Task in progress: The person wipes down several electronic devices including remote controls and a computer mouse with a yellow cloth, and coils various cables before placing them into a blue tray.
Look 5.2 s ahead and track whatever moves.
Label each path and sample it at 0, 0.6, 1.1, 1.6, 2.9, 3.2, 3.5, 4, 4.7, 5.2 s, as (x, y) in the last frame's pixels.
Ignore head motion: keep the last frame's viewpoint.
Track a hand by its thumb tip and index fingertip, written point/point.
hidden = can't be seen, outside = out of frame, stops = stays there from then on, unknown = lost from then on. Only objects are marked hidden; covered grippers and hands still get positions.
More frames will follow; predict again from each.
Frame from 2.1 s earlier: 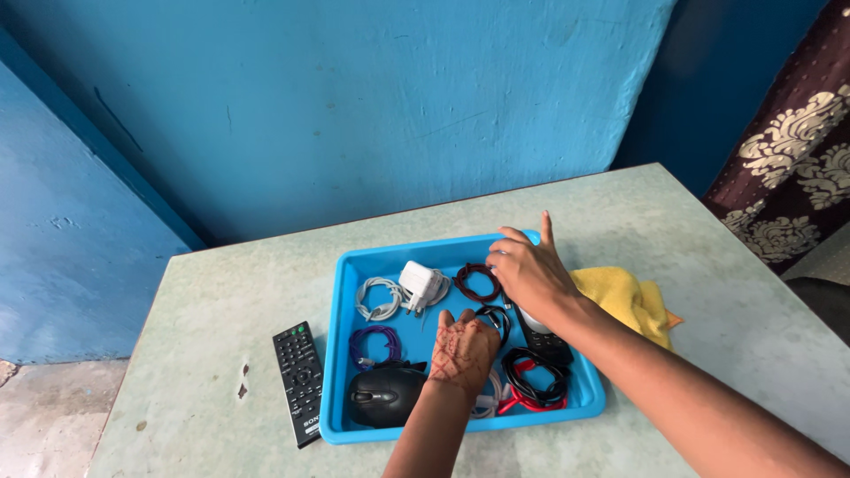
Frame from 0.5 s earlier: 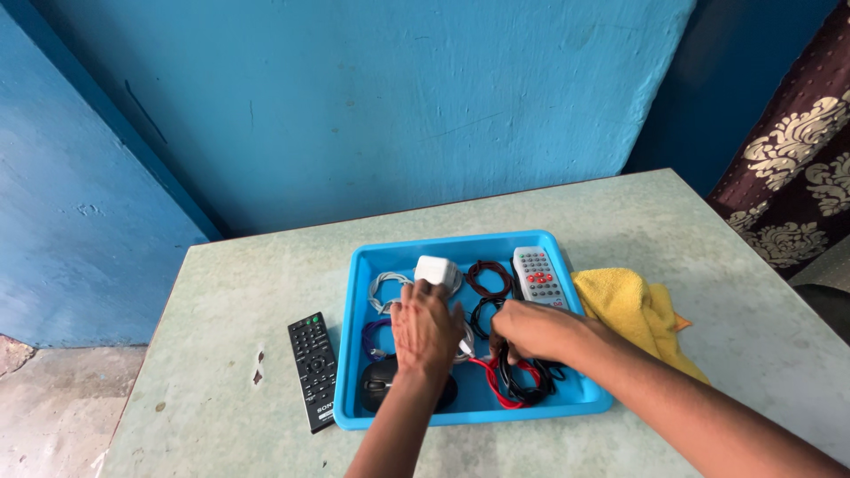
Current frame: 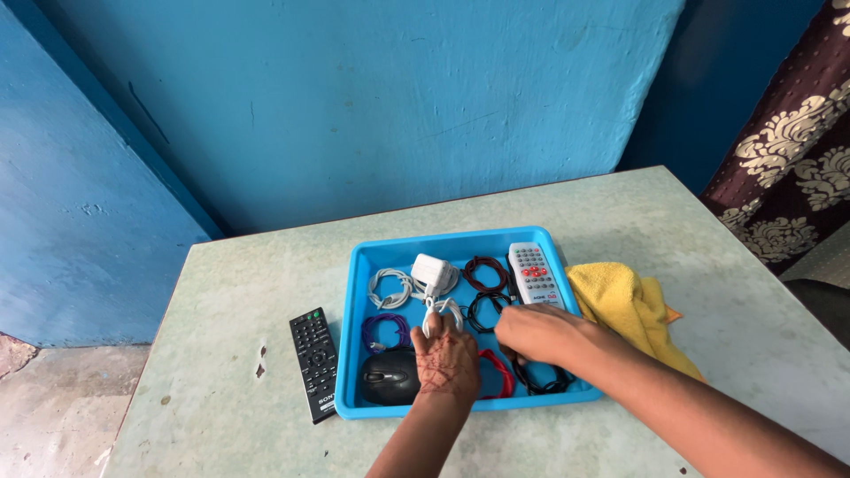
black Sony remote control: (315, 364) (315, 364) (321, 349) (312, 359) (401, 187) (617, 267) (377, 180) (573, 219) outside (579, 145)
yellow cloth: (624, 311) (624, 311) (624, 316) (608, 282) hidden outside hidden hidden (791, 66) hidden
left hand: (467, 364)/(464, 351) (482, 353)/(483, 355) (336, 324)/(315, 314) (313, 336)/(309, 356) (341, 114)/(380, 97) (487, 116)/(510, 96) (344, 111)/(403, 105) (455, 106)/(486, 98) (530, 103)/(627, 162) (416, 73)/(346, 19)
right hand: (523, 351)/(515, 350) (541, 349)/(521, 351) (587, 285)/(603, 259) (611, 280)/(599, 247) (426, 258)/(443, 192) (519, 48)/outside (432, 246)/(454, 172) (539, 172)/(554, 122) outside (639, 55)/(522, 105)

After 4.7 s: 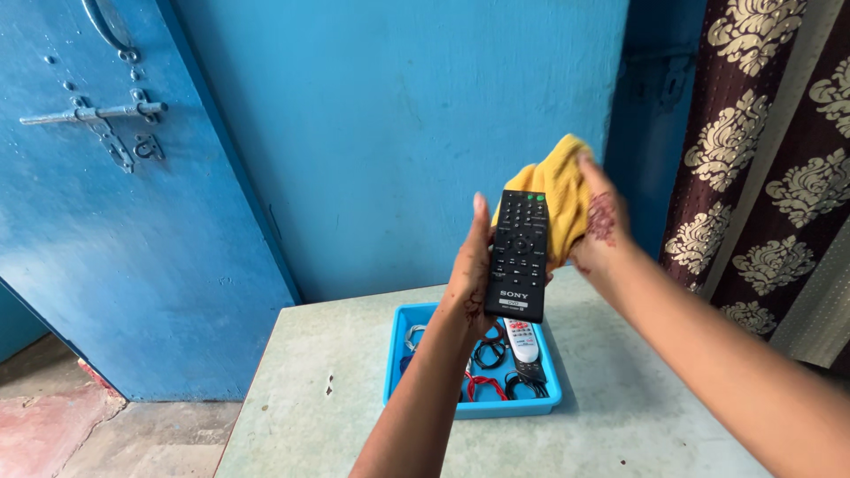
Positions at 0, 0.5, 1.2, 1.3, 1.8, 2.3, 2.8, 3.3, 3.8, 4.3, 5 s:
black Sony remote control: (519, 255) (472, 219) (529, 226) (486, 226) (490, 240) (495, 256) (500, 255) (496, 244) (492, 233) (517, 276) (521, 315)
yellow cloth: (555, 197) (505, 239) (517, 194) (500, 219) (512, 232) (536, 278) (545, 258) (507, 229) (525, 228) (595, 308) (615, 337)
left hand: (481, 205)/(534, 231) (435, 193)/(407, 170) (506, 180)/(494, 168) (449, 177)/(485, 182) (479, 197)/(511, 188) (472, 215)/(428, 217) (447, 237)/(458, 247) (483, 228)/(492, 223) (487, 222)/(482, 226) (483, 292)/(486, 303) (437, 331)/(429, 315)
right hand: (583, 150)/(557, 156) (507, 192)/(477, 206) (540, 166)/(518, 166) (498, 199)/(485, 201) (499, 185)/(488, 179) (506, 252)/(494, 240) (528, 234)/(518, 217) (492, 204)/(509, 196) (506, 213)/(526, 199) (588, 284)/(605, 268) (532, 329)/(536, 315)

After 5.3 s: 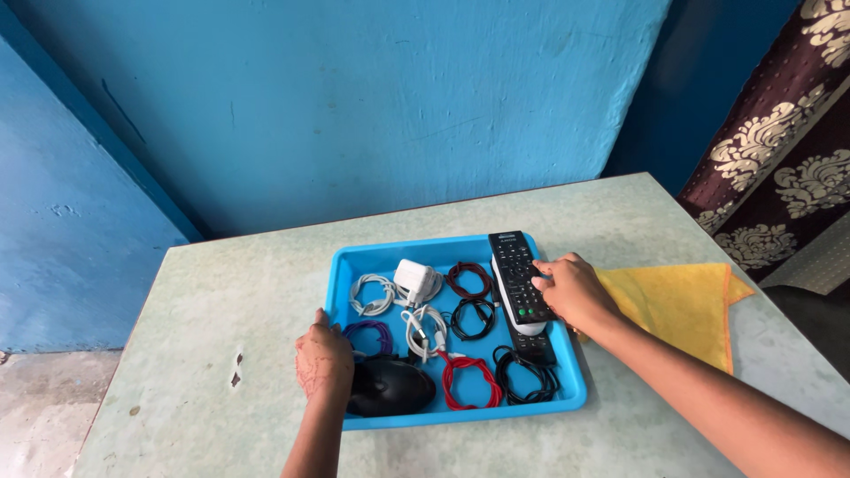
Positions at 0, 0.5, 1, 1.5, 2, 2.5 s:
black Sony remote control: (521, 276) (531, 294) stops
left hand: (332, 324)/(326, 319) (379, 282)/(355, 240) (442, 221)/(402, 163) (423, 234)/(380, 171) (371, 240)/(328, 181) (472, 226)/(434, 166)
right hand: (538, 280)/(539, 265) (496, 252)/(507, 207) (532, 235)/(544, 163) (536, 226)/(554, 151) (525, 219)/(542, 144) (627, 217)/(653, 137)

